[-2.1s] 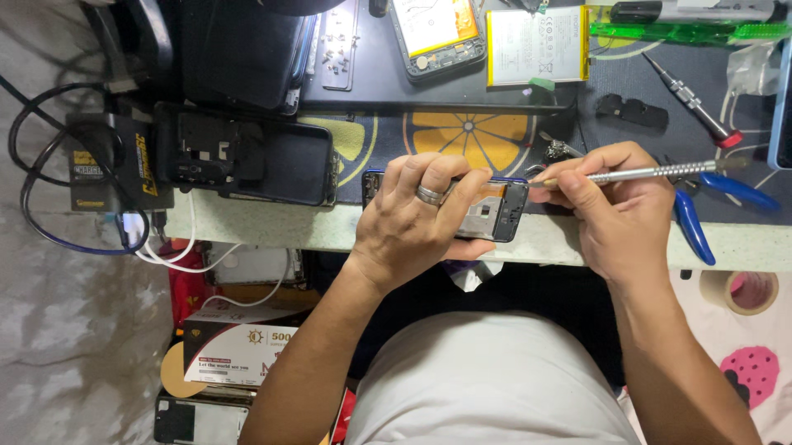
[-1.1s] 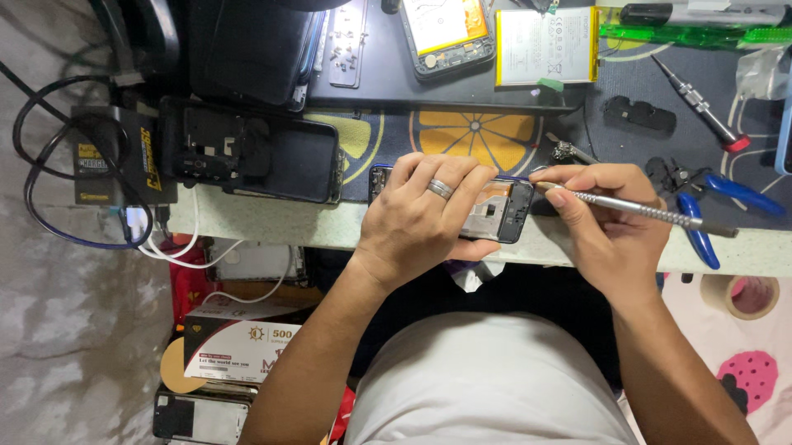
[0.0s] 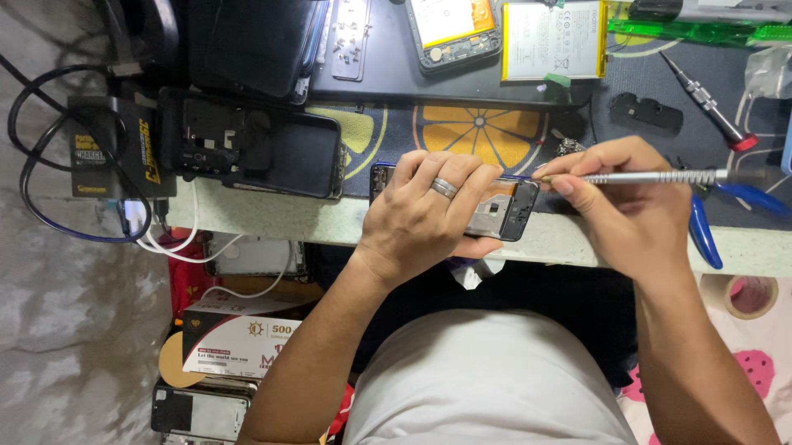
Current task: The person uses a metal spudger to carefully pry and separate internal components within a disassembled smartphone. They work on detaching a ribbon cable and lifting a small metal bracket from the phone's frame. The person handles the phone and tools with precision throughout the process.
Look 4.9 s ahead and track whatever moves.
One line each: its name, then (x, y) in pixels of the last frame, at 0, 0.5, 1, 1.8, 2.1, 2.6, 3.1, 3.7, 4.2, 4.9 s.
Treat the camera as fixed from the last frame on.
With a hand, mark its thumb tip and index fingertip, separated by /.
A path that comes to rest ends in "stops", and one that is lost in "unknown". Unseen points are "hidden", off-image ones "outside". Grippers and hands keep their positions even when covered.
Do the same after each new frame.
disassembled smartphone frame: (475, 206) (475, 208) (472, 196) stops
silver metal spudger: (646, 178) (629, 126) (650, 222) (623, 242) (583, 276) (622, 227) (627, 211) (624, 197) (613, 188) (606, 181)
small black phone bracket: (520, 210) (520, 212) (513, 197) (512, 193) (513, 192) (513, 188) (513, 187) (517, 187) stops
left hand: (500, 244)/(491, 165) (499, 247)/(491, 167) (495, 231)/(480, 153) (495, 229)/(480, 151) (496, 231)/(480, 150) (492, 226)/(478, 149) (500, 225)/(476, 149) (500, 225)/(478, 145) (506, 230)/(491, 143) (524, 235)/(515, 144)
right hand: (562, 178)/(577, 172) (562, 153)/(569, 148) (573, 200)/(590, 206) (551, 218)/(556, 212) (532, 233)/(541, 227) (551, 210)/(551, 206) (562, 201)/(560, 205) (578, 194)/(570, 194) (578, 185)/(566, 191) (581, 179)/(565, 187)

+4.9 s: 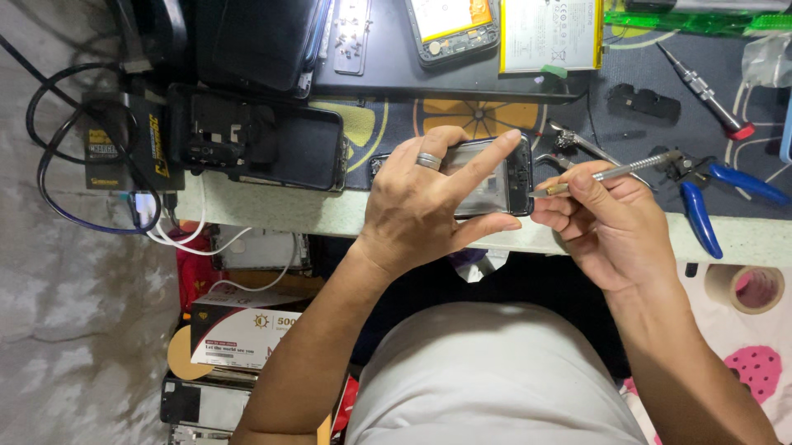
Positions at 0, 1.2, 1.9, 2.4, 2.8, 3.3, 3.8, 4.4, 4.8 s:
disassembled smartphone frame: (468, 185) (483, 196) (488, 195) (488, 194) (488, 193) (489, 192) (489, 191) (485, 189) (483, 187)
silver metal spudger: (609, 174) (647, 188) (647, 192) (625, 193) (629, 201) (647, 218) (638, 225) (624, 210) (622, 202)
left hand: (524, 227)/(514, 135) (521, 220)/(535, 179) (524, 218)/(533, 178) (523, 218)/(531, 176) (521, 222)/(530, 176) (523, 220)/(527, 175) (523, 215)/(528, 169) (526, 221)/(532, 168) (529, 217)/(535, 167)
right hand: (584, 173)/(568, 180) (598, 187)/(590, 187) (568, 207)/(572, 197) (571, 206)/(568, 197) (568, 211)/(570, 202) (559, 217)/(567, 207) (557, 215)/(565, 212) (571, 213)/(574, 208) (573, 206)/(574, 204)

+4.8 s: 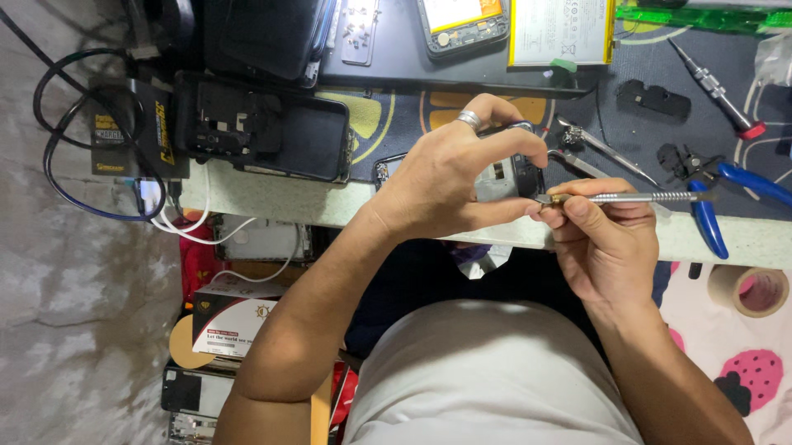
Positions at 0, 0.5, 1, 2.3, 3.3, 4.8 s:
disassembled smartphone frame: (486, 180) (488, 183) (496, 176) (492, 216) (493, 217) (473, 226)
silver metal spudger: (626, 198) (647, 192) (648, 205) (636, 193) (616, 200) (611, 160)
small black phone bracket: (526, 172) (526, 163) (528, 157) (494, 157) (496, 159) (488, 165)
left hand: (533, 211)/(539, 160) (527, 197)/(536, 156) (531, 187)/(539, 145) (490, 167)/(495, 147) (492, 170)/(496, 149) (504, 178)/(503, 147)
right hand: (577, 202)/(578, 199) (577, 194)/(577, 187) (566, 194)/(573, 183) (557, 175)/(566, 164) (550, 180)/(560, 178) (557, 157)/(553, 158)

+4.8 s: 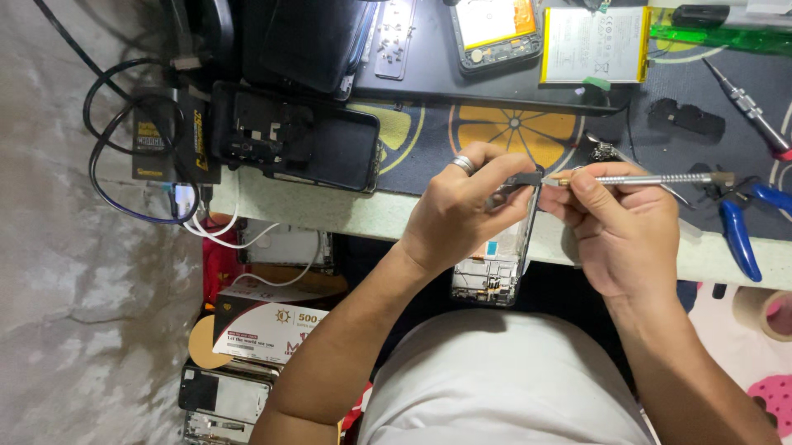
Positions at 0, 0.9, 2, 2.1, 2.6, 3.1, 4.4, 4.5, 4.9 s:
disassembled smartphone frame: (497, 241) (497, 243) (489, 253) (487, 255) (494, 237) (498, 234) stops
silver metal spudger: (639, 180) (680, 178) (551, 161) stops
small black phone bracket: (515, 182) (510, 185) (514, 189) (513, 188) (520, 183) (522, 190) (530, 183) (530, 188) (530, 197)
left hand: (530, 195)/(530, 165) (525, 197)/(518, 177) (516, 205)/(516, 180) (514, 204)/(513, 172) (524, 201)/(519, 158) (523, 206)/(521, 170) (529, 198)/(511, 154) (526, 202)/(505, 170) (515, 204)/(493, 191)
right hand: (583, 175)/(579, 176) (596, 188)/(601, 194) (531, 199)/(541, 182) (532, 197)/(542, 183) (550, 198)/(559, 190) (550, 204)/(563, 196) (549, 201)/(567, 193) (552, 201)/(568, 195) (551, 206)/(562, 212)

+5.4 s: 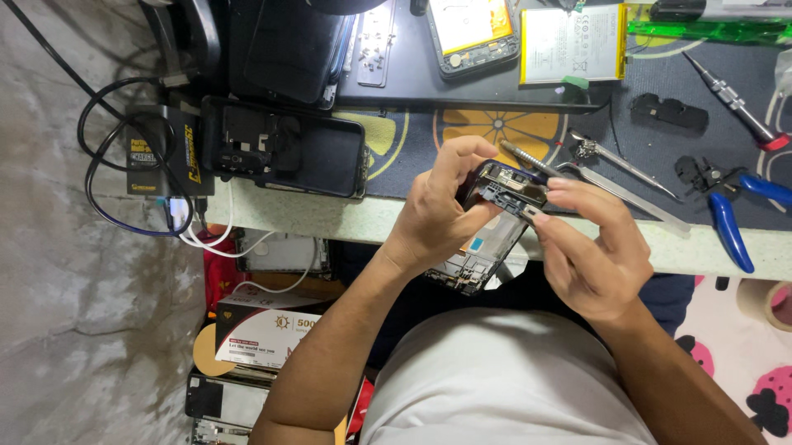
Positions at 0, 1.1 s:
small black phone bracket: (511, 201) (540, 210)
right hand: (538, 216)/(542, 212) (568, 237)/(571, 240)

